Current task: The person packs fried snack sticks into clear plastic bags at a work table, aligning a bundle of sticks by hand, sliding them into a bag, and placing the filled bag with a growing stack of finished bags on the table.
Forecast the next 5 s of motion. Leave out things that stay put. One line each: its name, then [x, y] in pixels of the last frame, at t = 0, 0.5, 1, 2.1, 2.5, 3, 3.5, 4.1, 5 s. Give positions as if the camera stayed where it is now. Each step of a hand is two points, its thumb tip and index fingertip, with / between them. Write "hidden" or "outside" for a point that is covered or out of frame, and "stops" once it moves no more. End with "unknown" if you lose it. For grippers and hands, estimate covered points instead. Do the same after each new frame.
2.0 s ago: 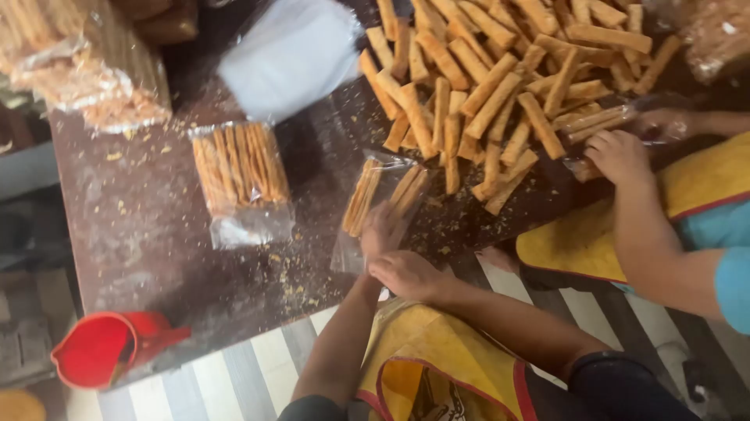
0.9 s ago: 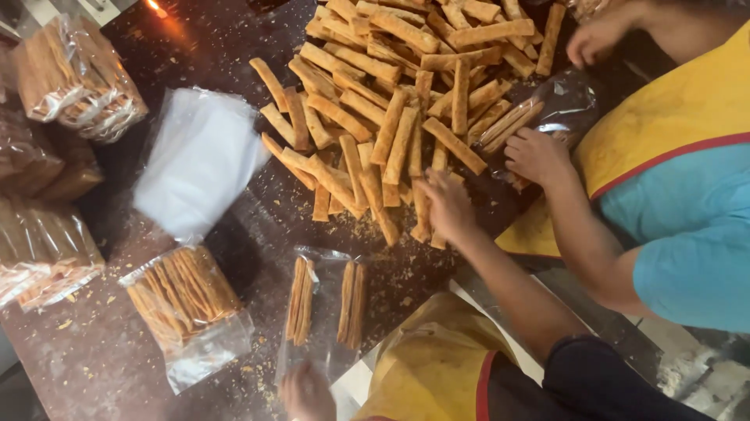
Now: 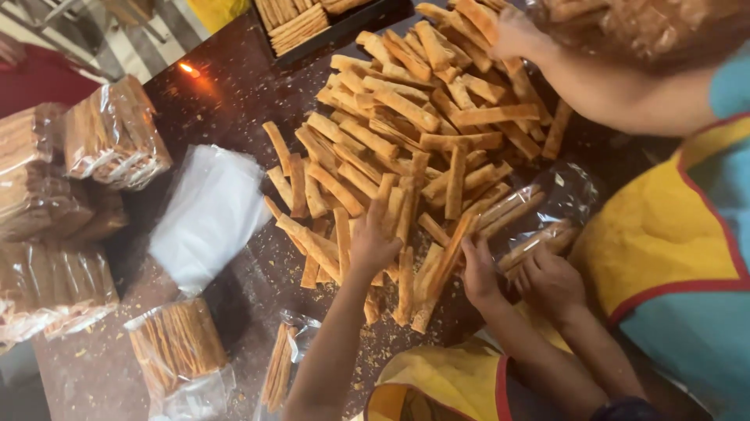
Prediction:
clear plastic snack bag: [285, 365] [285, 365] [285, 365] [285, 365] [285, 365] [303, 406] [299, 396] [302, 372] [331, 366]
bundle of fried snack sticks: [391, 208] [361, 289] [313, 368] outside outside outside outside outside outside
left hand: [394, 237]/[374, 195] [362, 326]/[358, 293] [290, 394]/[273, 365] outside outside outside outside outside outside
right hand: [467, 239]/[462, 229] [376, 286]/[376, 271] [318, 361]/[314, 339] outside outside outside outside outside [317, 358]/[308, 325]

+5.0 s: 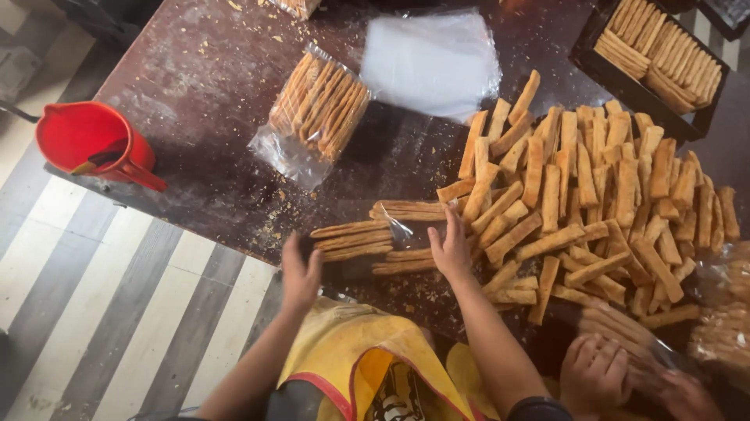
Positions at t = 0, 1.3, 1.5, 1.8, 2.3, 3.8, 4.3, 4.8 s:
clear plastic snack bag: [398, 237] [413, 235] [403, 234] [406, 237] [408, 233] [301, 125] [317, 114] [317, 114]
clear plastic snack bag: hidden hidden hidden hidden hidden [421, 76] [409, 128] [412, 151]
left hand: [319, 251]/[295, 231] [371, 242]/[368, 230] [357, 259]/[354, 256] [374, 262]/[374, 262] [384, 248]/[384, 237] [294, 174]/[302, 176] [294, 239]/[290, 235] [293, 222]/[291, 218]
right hand: [430, 228]/[448, 204] [382, 251]/[385, 220] [386, 247]/[381, 221] [387, 250]/[382, 221] [383, 247]/[385, 217] [457, 123]/[447, 115] [380, 144]/[388, 128] [384, 180]/[391, 176]

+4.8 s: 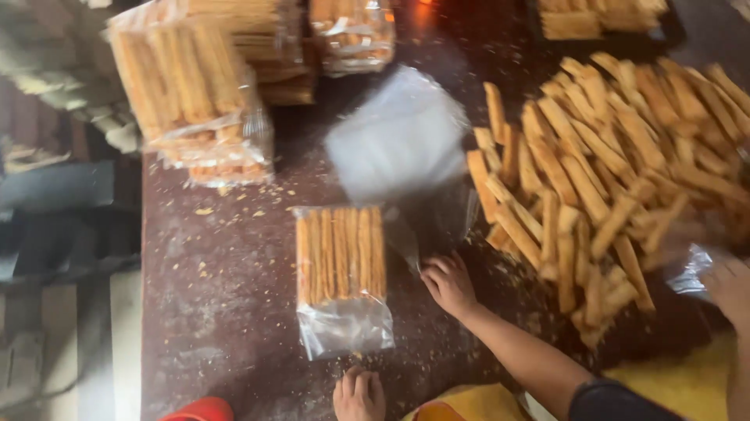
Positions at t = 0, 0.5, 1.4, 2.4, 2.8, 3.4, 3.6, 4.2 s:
clear plastic snack bag: [428, 234] [447, 350] [500, 366] [438, 303] [449, 351] [470, 310] [458, 344] [510, 362]
left hand: [375, 377]/[371, 376] [444, 347]/[438, 321] outside/[534, 401] [395, 347]/[397, 343] [514, 380]/[500, 365] [443, 339]/[443, 338] [475, 375]/[478, 368] outside/[522, 418]
right hand: [424, 277]/[427, 270] [485, 364]/[483, 358] [532, 371]/[525, 371] [496, 307]/[485, 301] [492, 340]/[492, 349] [520, 356]/[511, 345] [488, 354]/[488, 342] [547, 357]/[538, 346]

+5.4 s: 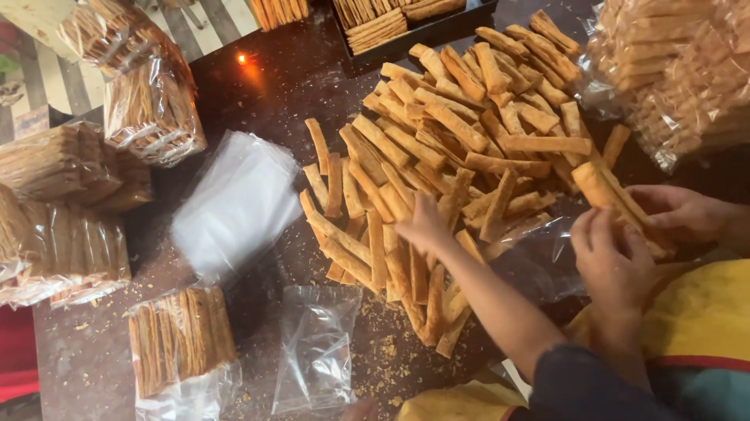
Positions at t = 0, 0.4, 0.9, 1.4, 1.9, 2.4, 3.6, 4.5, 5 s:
clear plastic snack bag: [316, 347] [316, 347] [316, 347] [316, 347] [316, 347] [317, 350] [326, 365] [339, 359] [324, 383]
bundle of fried snack sticks: [398, 199] [339, 308] [340, 332] [329, 374] [315, 383] outside [310, 347] [304, 357] [304, 357]
left hand: [359, 397]/[355, 386] [349, 335]/[342, 324] [333, 366]/[315, 350] [334, 405]/[329, 381] outside/[304, 406] outside [337, 359]/[322, 341] [327, 416]/[311, 386] unknown
right hand: [398, 230]/[411, 199] [351, 346]/[342, 297] [368, 318]/[358, 305] [344, 378]/[333, 357] [325, 414]/[321, 389] [342, 393]/[341, 389] outside [337, 357]/[326, 327] [397, 182]/[398, 168]

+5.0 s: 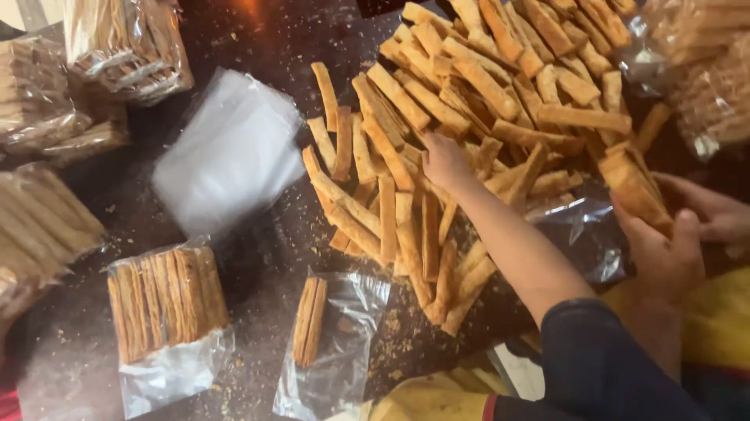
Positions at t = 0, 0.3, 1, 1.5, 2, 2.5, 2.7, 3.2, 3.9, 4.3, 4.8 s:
clear plastic snack bag: [332, 344] [332, 344] [332, 344] [332, 344] [332, 344] [347, 344] [349, 342] [346, 349] [324, 365] [313, 381] [313, 381]
bundle of fried snack sticks: hidden hidden [374, 230] [379, 244] [368, 332] outside outside [363, 351] [349, 379] stops
bundle of fried snack sticks: hidden hidden hidden hidden hidden hidden hidden hidden hidden [403, 182] [417, 189]
right hand: [425, 148]/[426, 132] [416, 147]/[427, 138] [398, 130]/[404, 122] [407, 249]/[399, 234] [377, 355]/[376, 321] outside/[331, 414] outside outside [319, 381]/[317, 331] [413, 216]/[410, 172] [422, 235]/[436, 163]

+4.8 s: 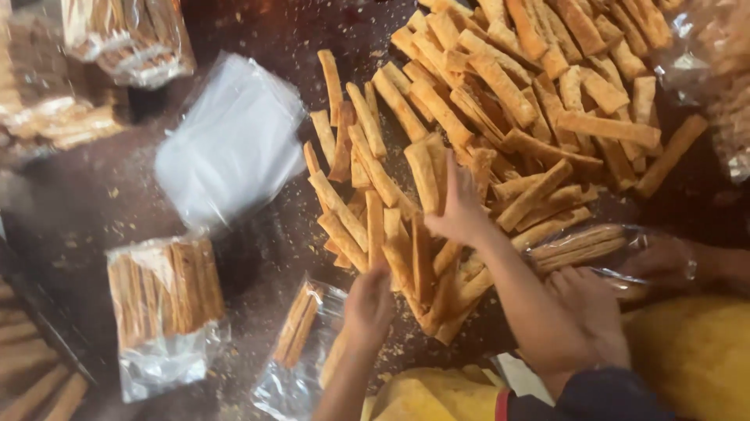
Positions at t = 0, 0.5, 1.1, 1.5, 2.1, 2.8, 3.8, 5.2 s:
clear plastic snack bag: [302, 349] [302, 349] [302, 349] [302, 349] [320, 368] [335, 356] [353, 354] [320, 371]
bundle of fried snack sticks: [334, 357] [334, 357] [334, 357] [334, 357] [348, 384] hidden hidden hidden
bundle of fried snack sticks: [428, 175] [395, 247] [345, 311] outside [335, 356] hidden hidden hidden
single fried snack stick: hidden hidden hidden hidden hidden hidden [421, 257] outside
left hand: [385, 280]/[377, 265] [369, 262]/[374, 242] [348, 361]/[327, 337] outside [339, 390]/[320, 369] [320, 373]/[313, 357] [453, 296]/[433, 275] outside
right hand: [426, 223]/[451, 152] [425, 240]/[417, 227] [351, 340]/[351, 309] [328, 362]/[333, 333] [352, 346]/[356, 320] [334, 361]/[327, 321] [343, 352]/[331, 321] [329, 353]/[315, 327]

